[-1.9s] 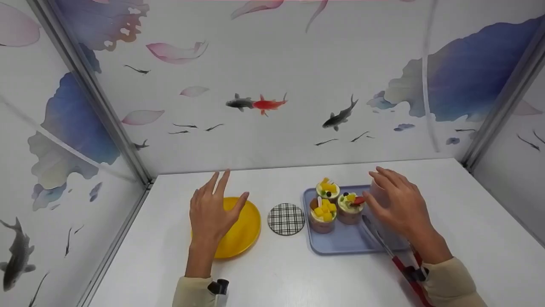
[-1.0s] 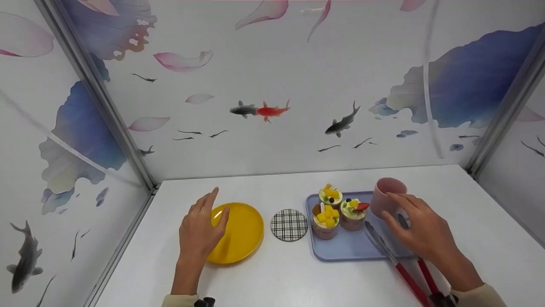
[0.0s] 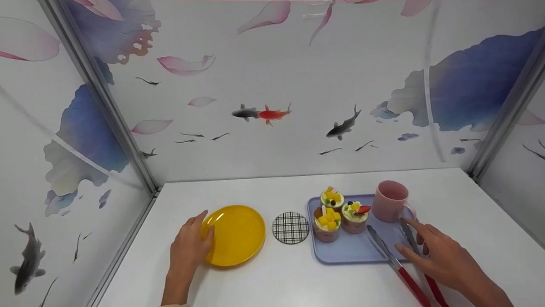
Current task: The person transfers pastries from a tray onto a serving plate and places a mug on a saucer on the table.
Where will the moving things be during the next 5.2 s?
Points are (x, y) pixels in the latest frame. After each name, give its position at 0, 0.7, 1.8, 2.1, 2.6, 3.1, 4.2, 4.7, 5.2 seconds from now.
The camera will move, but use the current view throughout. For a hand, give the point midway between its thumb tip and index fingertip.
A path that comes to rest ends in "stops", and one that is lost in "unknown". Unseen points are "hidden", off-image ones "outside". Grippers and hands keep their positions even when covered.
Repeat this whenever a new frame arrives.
red-handled metal tongs: (410, 266) (410, 264) (405, 263) (404, 258) (402, 247) (394, 241) (386, 234) stops
left hand: (215, 219) (214, 228) (208, 232) (208, 231) (208, 231) stops
right hand: (404, 235) (409, 261) (409, 272) (408, 270) (406, 253) (396, 247) (387, 240) stops

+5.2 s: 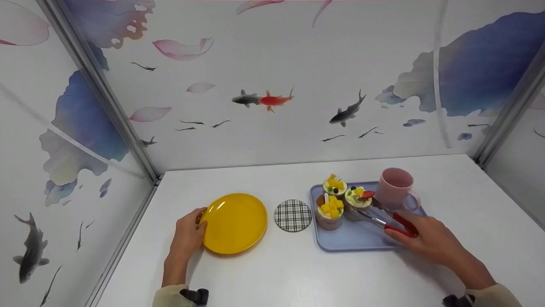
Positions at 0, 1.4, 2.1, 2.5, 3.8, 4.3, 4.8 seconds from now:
red-handled metal tongs: (389, 220) (392, 211) (385, 210) (371, 206) (328, 206) (317, 213) (307, 219)
cupcake with strawberry slice: (359, 201) (363, 188) (355, 185) (339, 182) (297, 186) (286, 194) (275, 201)
right hand: (390, 225) (395, 216) (388, 213) (373, 211) (332, 210) (321, 216) (310, 221)

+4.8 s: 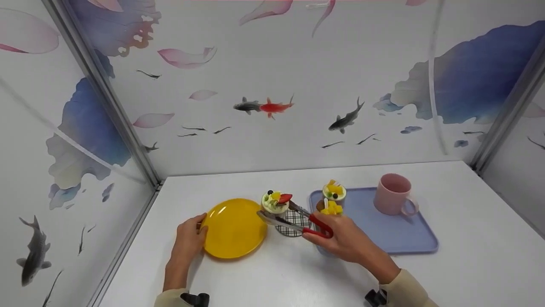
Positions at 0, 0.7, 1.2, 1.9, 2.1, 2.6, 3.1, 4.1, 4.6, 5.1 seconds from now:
red-handled metal tongs: (307, 223) (296, 230) (290, 230) (283, 229) (282, 228) (285, 226) (287, 226) (295, 227) (299, 227) (306, 227)
cupcake with strawberry slice: (275, 206) (266, 216) (261, 215) (253, 215) (248, 216) (239, 212) stops
right hand: (310, 226) (299, 235) (294, 235) (287, 235) (285, 233) (289, 230) (290, 230) (296, 229) (301, 229) (308, 230)

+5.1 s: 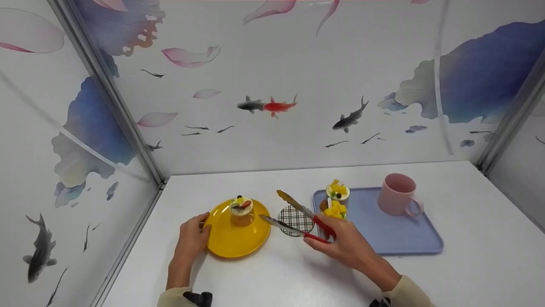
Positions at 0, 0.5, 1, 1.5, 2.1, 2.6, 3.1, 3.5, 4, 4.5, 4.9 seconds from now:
red-handled metal tongs: (309, 227) (319, 228) (333, 224) (349, 223) (355, 222) (365, 231) stops
right hand: (311, 230) (321, 230) (333, 230) (349, 226) (356, 225) (367, 233) (368, 236) (368, 238) (364, 237) stops

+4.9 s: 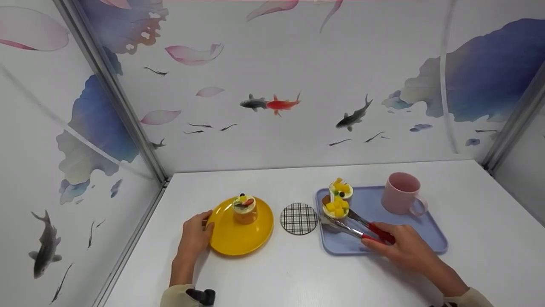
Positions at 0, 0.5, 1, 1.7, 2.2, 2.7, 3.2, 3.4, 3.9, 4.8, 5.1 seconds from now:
red-handled metal tongs: (365, 231) (366, 230) (364, 229) (354, 227) (344, 228) (334, 229) (324, 230) (321, 230) (312, 229) (294, 234) (292, 235)
cupcake with mango cubes and brown biscuit: (336, 211) (337, 209) (335, 207) (325, 208) (313, 209) (302, 212) (294, 213) (290, 214) (280, 214) (262, 219) (259, 223)
right hand: (368, 234) (367, 232) (366, 231) (357, 230) (346, 229) (335, 231) (327, 233) (324, 234) (315, 232) (298, 237) (295, 240)

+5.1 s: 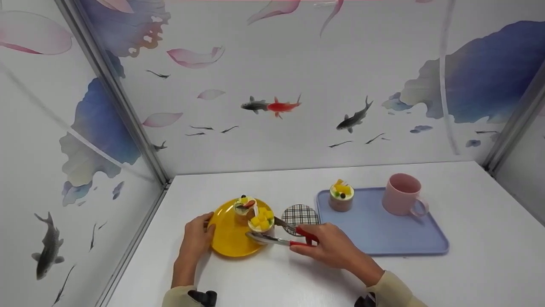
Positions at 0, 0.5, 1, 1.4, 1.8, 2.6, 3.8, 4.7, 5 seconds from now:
red-handled metal tongs: (293, 236) (288, 238) (288, 238) (291, 242) (292, 240) (303, 236) (340, 211) (355, 206) (358, 203)
cupcake with mango cubes and brown biscuit: (261, 224) (255, 226) (249, 228) (237, 229) stops
right hand: (296, 241) (292, 244) (292, 243) (295, 248) (297, 245) (307, 242) (343, 219) (357, 214) (360, 211)

